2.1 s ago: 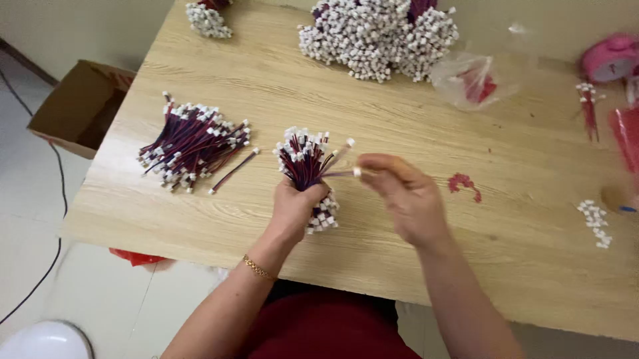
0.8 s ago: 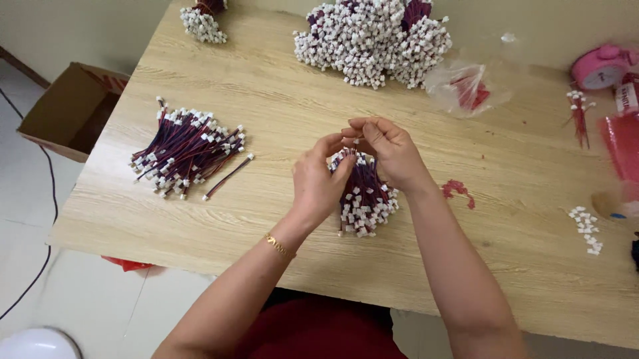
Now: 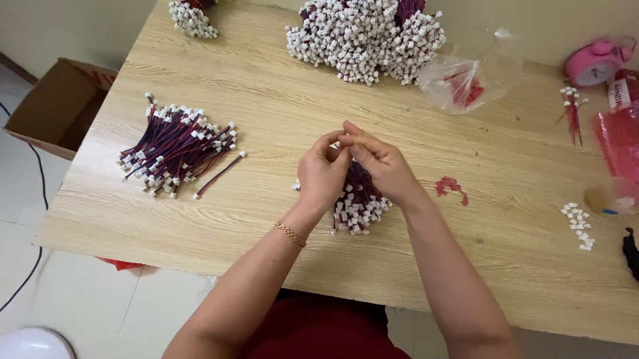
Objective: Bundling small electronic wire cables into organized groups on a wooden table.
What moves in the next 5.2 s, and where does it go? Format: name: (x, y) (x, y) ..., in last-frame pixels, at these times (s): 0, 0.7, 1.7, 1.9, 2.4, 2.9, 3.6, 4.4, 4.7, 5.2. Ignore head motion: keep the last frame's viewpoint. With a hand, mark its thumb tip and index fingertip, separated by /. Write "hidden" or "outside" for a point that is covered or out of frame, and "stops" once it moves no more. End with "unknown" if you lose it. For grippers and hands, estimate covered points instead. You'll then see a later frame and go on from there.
bundle of red and blue wire cables: (356, 195) (356, 195) (356, 195) (356, 195) (344, 180) (343, 131) (337, 133) stops
left hand: (348, 148)/(345, 136) (335, 150)/(330, 140) (358, 151)/(353, 147) (364, 160)/(360, 155) (344, 163)/(334, 160) (326, 124)/(319, 119) (332, 196)/(334, 190) (334, 198)/(336, 191) (331, 197)/(334, 192) (326, 193)/(328, 188)
right hand: (351, 147)/(340, 137) (426, 192)/(429, 178) (634, 202)/(633, 191) (585, 172)/(575, 157) (334, 220)/(357, 175) (362, 165)/(373, 119) (451, 214)/(454, 190) (424, 216)/(428, 215) (422, 210)/(427, 213) (348, 206)/(350, 202)

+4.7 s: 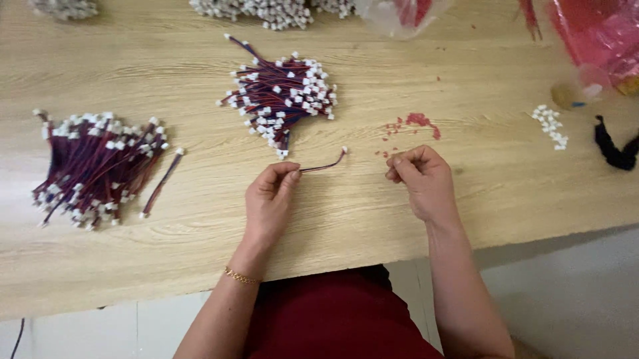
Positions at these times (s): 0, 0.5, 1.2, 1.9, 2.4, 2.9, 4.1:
single wire cable with white connectors: (321, 167) (308, 173) (294, 182) (294, 190) (296, 198) (298, 196) (357, 168)
left hand: (295, 173)/(296, 167) (288, 171)/(289, 164) (273, 184)/(265, 171) (276, 191)/(266, 176) (282, 194)/(274, 179) (280, 194)/(269, 174) (244, 53)/(248, 50)
right hand: (395, 159)/(401, 160) (316, 178)/(317, 172) (292, 193)/(288, 180) (281, 195)/(278, 192) (282, 199)/(281, 190) (292, 198)/(285, 189) (367, 185)/(371, 169)

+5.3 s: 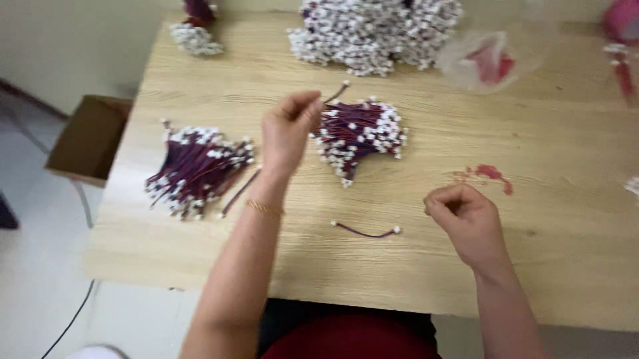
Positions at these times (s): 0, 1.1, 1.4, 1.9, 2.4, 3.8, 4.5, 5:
single wire cable with white connectors: (329, 98) (380, 204) (379, 206) (379, 210) (377, 210) (358, 238) stops
single wire cable with white connectors: hidden (327, 105) (327, 105) (327, 105) (327, 105) (329, 96) (358, 203) (366, 208)
left hand: (320, 105)/(317, 95) (343, 197)/(345, 190) (344, 197)/(342, 191) (345, 204)/(340, 192) (344, 206)/(339, 191) (307, 104)/(308, 105) (327, 205)/(326, 197) (331, 208)/(333, 200)
right hand: (428, 204)/(433, 200) (354, 204)/(355, 198) (351, 204)/(352, 198) (348, 209)/(352, 204) (349, 209)/(349, 203) (462, 209)/(461, 203) (442, 212)/(446, 207) (411, 210)/(413, 211)

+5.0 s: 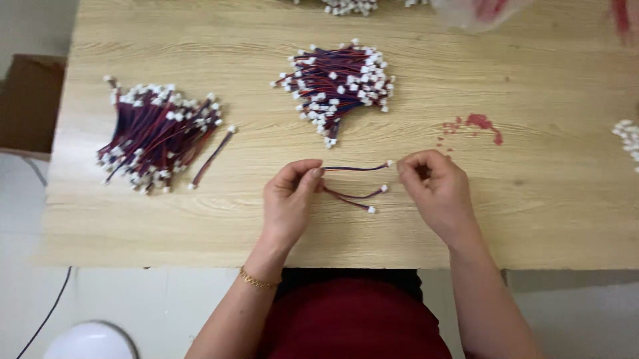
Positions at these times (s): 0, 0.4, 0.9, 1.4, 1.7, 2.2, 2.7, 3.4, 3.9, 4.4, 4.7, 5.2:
single wire cable with white connectors: (354, 169) (359, 174) (357, 167) (356, 176) (357, 178) (357, 178) (358, 182) (347, 183) stops
single wire cable with white connectors: hidden hidden hidden hidden hidden hidden hidden hidden (308, 81) (322, 125) (343, 160) (345, 162)
left hand: (316, 171)/(317, 163) (316, 169)/(317, 161) (315, 170)/(311, 158) (320, 175)/(316, 161) (321, 176)/(319, 162) (319, 174)/(314, 155) (322, 178)/(319, 163) (280, 105)/(281, 96) (292, 79)/(288, 66) (299, 151)/(293, 141) (316, 174)/(313, 163) (314, 167)/(316, 162)
right hand: (403, 168)/(405, 170) (334, 181)/(330, 169) (330, 165)/(325, 162) (327, 175)/(324, 169) (326, 175)/(326, 172) (331, 178)/(328, 172) (332, 181)/(328, 173) (355, 171)/(345, 161) (475, 169)/(476, 160) (440, 153)/(443, 146) (442, 145)/(446, 146) (352, 177)/(354, 158)

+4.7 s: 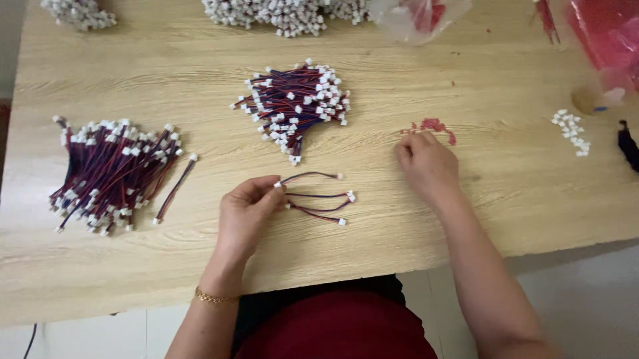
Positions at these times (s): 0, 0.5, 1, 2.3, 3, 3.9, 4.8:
single wire cable with white connectors: (309, 174) (310, 175) (324, 190) (319, 199) stops
single wire cable with white connectors: hidden hidden hidden hidden (251, 100) (323, 171) (323, 182)
left hand: (282, 192)/(278, 180) (278, 185)/(280, 179) (288, 193)/(281, 175) (292, 204)/(297, 185) (230, 98)/(232, 95) (287, 188)/(288, 181) (281, 188)/(283, 181)
right hand: (399, 149)/(403, 150) (314, 191)/(314, 172) (294, 193)/(290, 188) (299, 204)/(290, 199) (438, 166)/(439, 159) (424, 144)/(426, 143) (296, 190)/(292, 185)

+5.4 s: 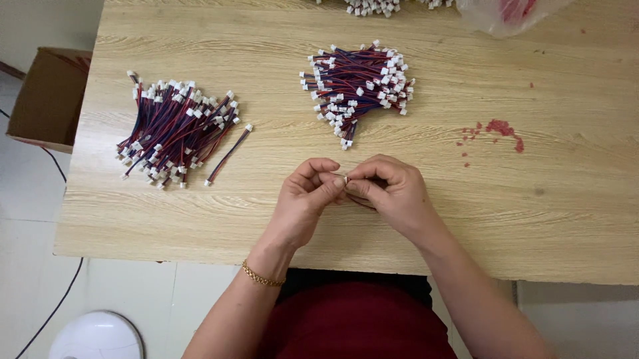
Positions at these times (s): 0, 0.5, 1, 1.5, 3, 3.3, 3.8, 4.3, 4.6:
single wire cable with white connectors: hidden hidden hidden (338, 73) (374, 170) (378, 165) (376, 181) (372, 179) (373, 186)
left hand: (340, 181)/(335, 167) (341, 178)/(335, 159) (323, 154)/(326, 140) (320, 76)/(322, 71) (332, 169)/(333, 161) (339, 174)/(336, 157) (344, 178)/(343, 163) (336, 176)/(333, 157) (343, 186)/(344, 169)
right hand: (347, 184)/(349, 176) (351, 186)/(347, 181) (357, 180)/(345, 171) (491, 170)/(494, 163) (348, 176)/(348, 168) (348, 174)/(347, 169) (349, 180)/(350, 176) (348, 183)/(347, 174) (350, 190)/(347, 182)

